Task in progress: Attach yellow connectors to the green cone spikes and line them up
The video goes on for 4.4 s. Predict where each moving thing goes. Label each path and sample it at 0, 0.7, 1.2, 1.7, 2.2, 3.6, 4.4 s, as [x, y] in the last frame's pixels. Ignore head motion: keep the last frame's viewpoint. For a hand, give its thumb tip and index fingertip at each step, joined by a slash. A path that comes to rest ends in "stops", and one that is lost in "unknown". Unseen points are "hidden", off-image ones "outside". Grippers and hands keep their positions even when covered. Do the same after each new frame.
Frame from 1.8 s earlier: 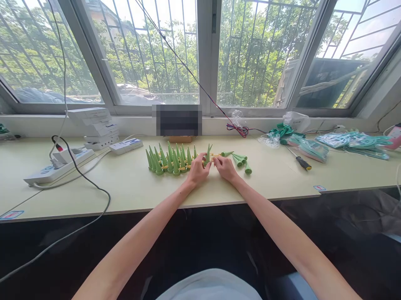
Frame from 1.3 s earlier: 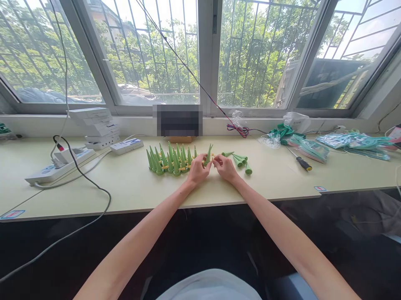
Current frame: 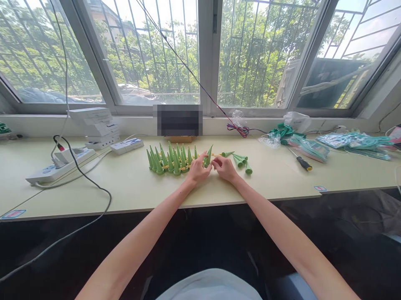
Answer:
left hand: [211, 164]/[211, 156] [212, 164]/[210, 157] [211, 164]/[210, 163] stops

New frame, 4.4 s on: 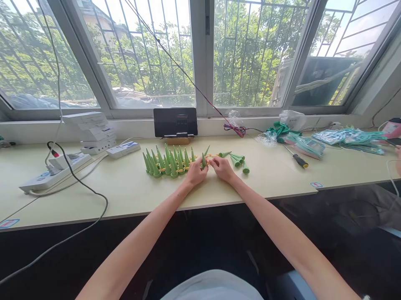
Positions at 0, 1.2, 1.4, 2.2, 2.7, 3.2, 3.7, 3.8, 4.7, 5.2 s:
green cone spike: [206, 152] [198, 158] [198, 158] [197, 158] [197, 158] [198, 158] [195, 155] stops

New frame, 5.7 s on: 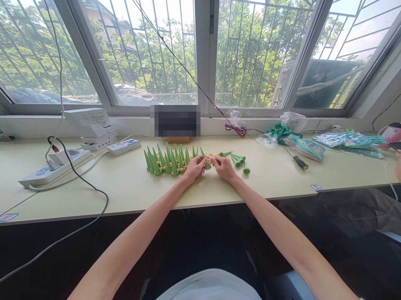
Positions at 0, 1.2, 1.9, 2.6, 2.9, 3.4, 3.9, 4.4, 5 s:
green cone spike: [204, 156] [203, 163] [204, 164] [205, 162] [207, 161] [216, 154] [215, 147] [205, 149] [202, 152]
left hand: [210, 158]/[208, 161] [202, 153]/[209, 159] [204, 154]/[208, 160] [209, 156]/[209, 165] [209, 156]/[212, 162] [211, 163]/[207, 172] [213, 177]/[211, 181] stops
right hand: [211, 159]/[215, 167] [207, 169]/[207, 170] [207, 170]/[209, 171] [206, 167]/[207, 165] [207, 167]/[209, 166] [213, 160]/[215, 161] [211, 151]/[212, 153] [203, 152]/[204, 153] [202, 154]/[203, 156]

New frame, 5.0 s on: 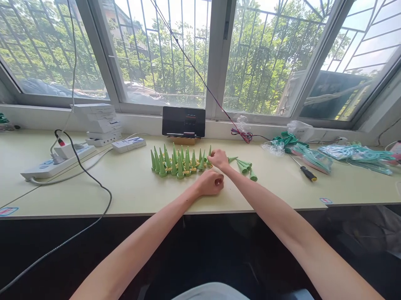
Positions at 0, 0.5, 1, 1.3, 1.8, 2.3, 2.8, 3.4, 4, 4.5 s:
right hand: [210, 158]/[210, 159] [209, 160]/[209, 161] [203, 156]/[211, 162] [206, 152]/[214, 160] [213, 154]/[208, 151] [214, 161]/[207, 160] [215, 162]/[209, 161] [213, 163]/[208, 157] [215, 163]/[209, 157] [214, 160]/[209, 149]

